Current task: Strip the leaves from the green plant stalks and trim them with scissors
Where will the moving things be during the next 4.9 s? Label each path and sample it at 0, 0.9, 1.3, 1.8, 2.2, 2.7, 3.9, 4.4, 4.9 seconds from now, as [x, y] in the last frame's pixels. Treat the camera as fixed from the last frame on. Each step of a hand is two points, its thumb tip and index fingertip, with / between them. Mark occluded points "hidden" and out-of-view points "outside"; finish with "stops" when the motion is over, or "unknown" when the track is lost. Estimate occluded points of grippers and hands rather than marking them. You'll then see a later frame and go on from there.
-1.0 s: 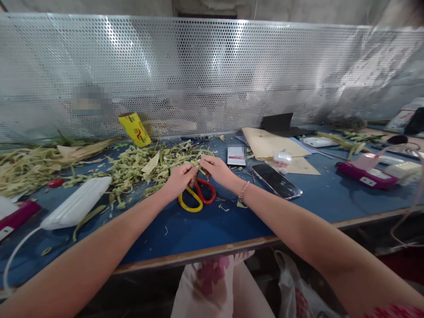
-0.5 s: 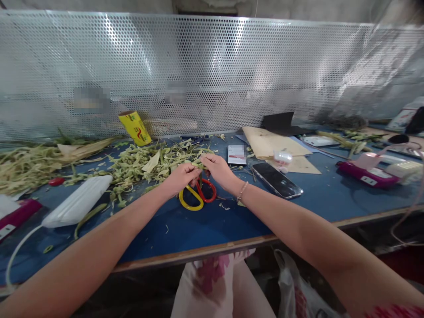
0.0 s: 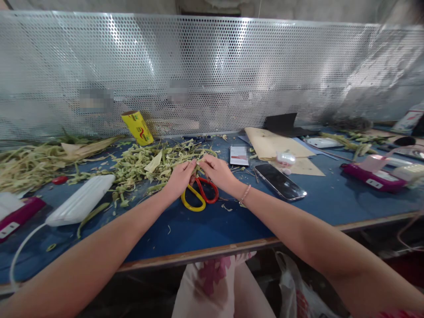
left hand: [196, 160]/[193, 175] [201, 167]/[193, 179] [202, 167]/[192, 179] [204, 171]/[193, 180] [206, 172]/[194, 182] [199, 164]/[190, 178] [193, 162]/[190, 173] [193, 161]/[191, 174] [198, 162]/[193, 173]
right hand: [199, 162]/[205, 170] [201, 164]/[209, 173] [201, 164]/[208, 173] [200, 164]/[208, 173] [200, 162]/[208, 172] [194, 177]/[201, 173] [196, 175]/[198, 167] [195, 176]/[198, 166] [201, 162]/[204, 165]

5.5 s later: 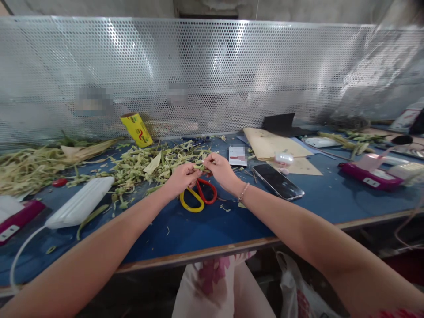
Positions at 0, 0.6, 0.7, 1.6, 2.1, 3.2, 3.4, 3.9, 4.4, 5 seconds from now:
long pale green husk leaf: hidden hidden hidden hidden hidden hidden [177, 179] [194, 155] [199, 173] [199, 186]
left hand: [206, 173]/[196, 177] [206, 177]/[196, 179] [202, 171]/[194, 176] [196, 164]/[191, 169] [185, 162]/[182, 160] [176, 182]/[176, 183] [164, 178]/[168, 180] [186, 161]/[187, 157] [199, 172]/[197, 170] [197, 167]/[194, 170]
right hand: [202, 161]/[206, 165] [202, 163]/[205, 166] [201, 161]/[203, 165] [198, 168]/[199, 170] [204, 157]/[210, 160] [194, 186]/[198, 178] [195, 189]/[197, 180] [198, 163]/[200, 160] [201, 168]/[204, 169] [192, 174]/[198, 168]

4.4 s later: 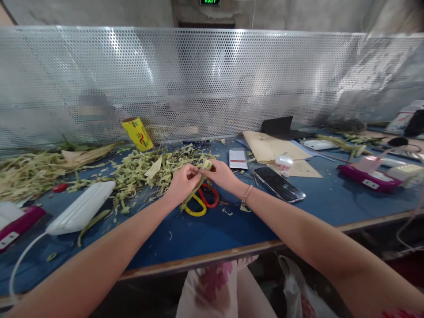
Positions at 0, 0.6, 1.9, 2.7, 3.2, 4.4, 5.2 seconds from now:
long pale green husk leaf: [201, 177] [201, 189] [209, 188] [212, 190] [210, 190] [213, 186] [206, 188]
left hand: [201, 176]/[199, 174] [199, 171]/[196, 174] [195, 174]/[196, 171] [200, 175]/[202, 173] [198, 174]/[196, 181] [193, 164]/[189, 172] [196, 170]/[193, 175]
right hand: [202, 171]/[206, 173] [195, 178]/[200, 172] [202, 174]/[201, 176] [201, 174]/[209, 175] [202, 175]/[209, 176] [207, 170]/[215, 173] [200, 178]/[201, 170]

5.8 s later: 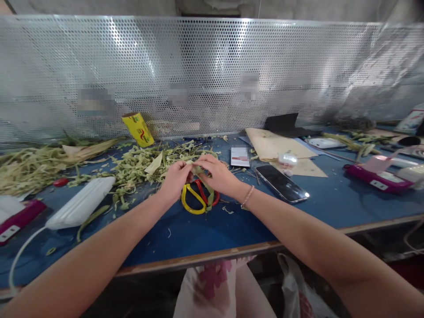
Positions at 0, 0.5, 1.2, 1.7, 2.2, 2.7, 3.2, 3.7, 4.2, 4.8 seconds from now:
long pale green husk leaf: [208, 185] [208, 181] [207, 185] [202, 188] [206, 188] [201, 190] [204, 189] [202, 191] [198, 190] [197, 191]
left hand: [193, 167]/[189, 171] [197, 168]/[193, 168] [198, 171]/[199, 171] [199, 169]/[199, 174] [199, 167]/[198, 165] [197, 167]/[195, 165] [201, 166]/[196, 167] stops
right hand: [201, 173]/[191, 168] [204, 169]/[194, 165] [204, 167]/[201, 167] [202, 166]/[202, 167] [203, 164]/[200, 164] [202, 165]/[201, 165] stops

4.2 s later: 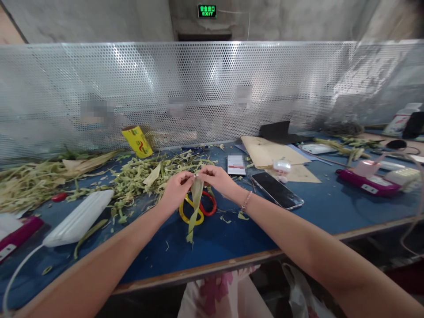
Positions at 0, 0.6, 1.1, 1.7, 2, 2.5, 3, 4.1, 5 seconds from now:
long pale green husk leaf: [196, 201] [196, 202] [193, 202] [200, 203] [200, 203] [200, 204] [197, 204] [197, 204] [204, 205]

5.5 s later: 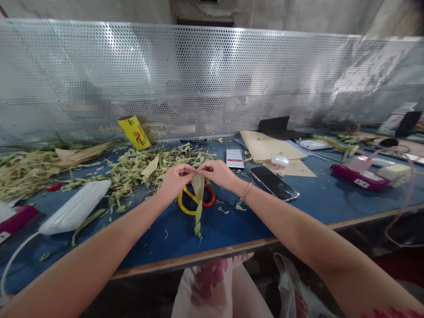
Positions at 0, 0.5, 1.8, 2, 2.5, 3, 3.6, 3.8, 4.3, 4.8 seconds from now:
long pale green husk leaf: [199, 196] [206, 194] [202, 198] [205, 199] [204, 199] [207, 199] [202, 196] [202, 197] [206, 194] [204, 187]

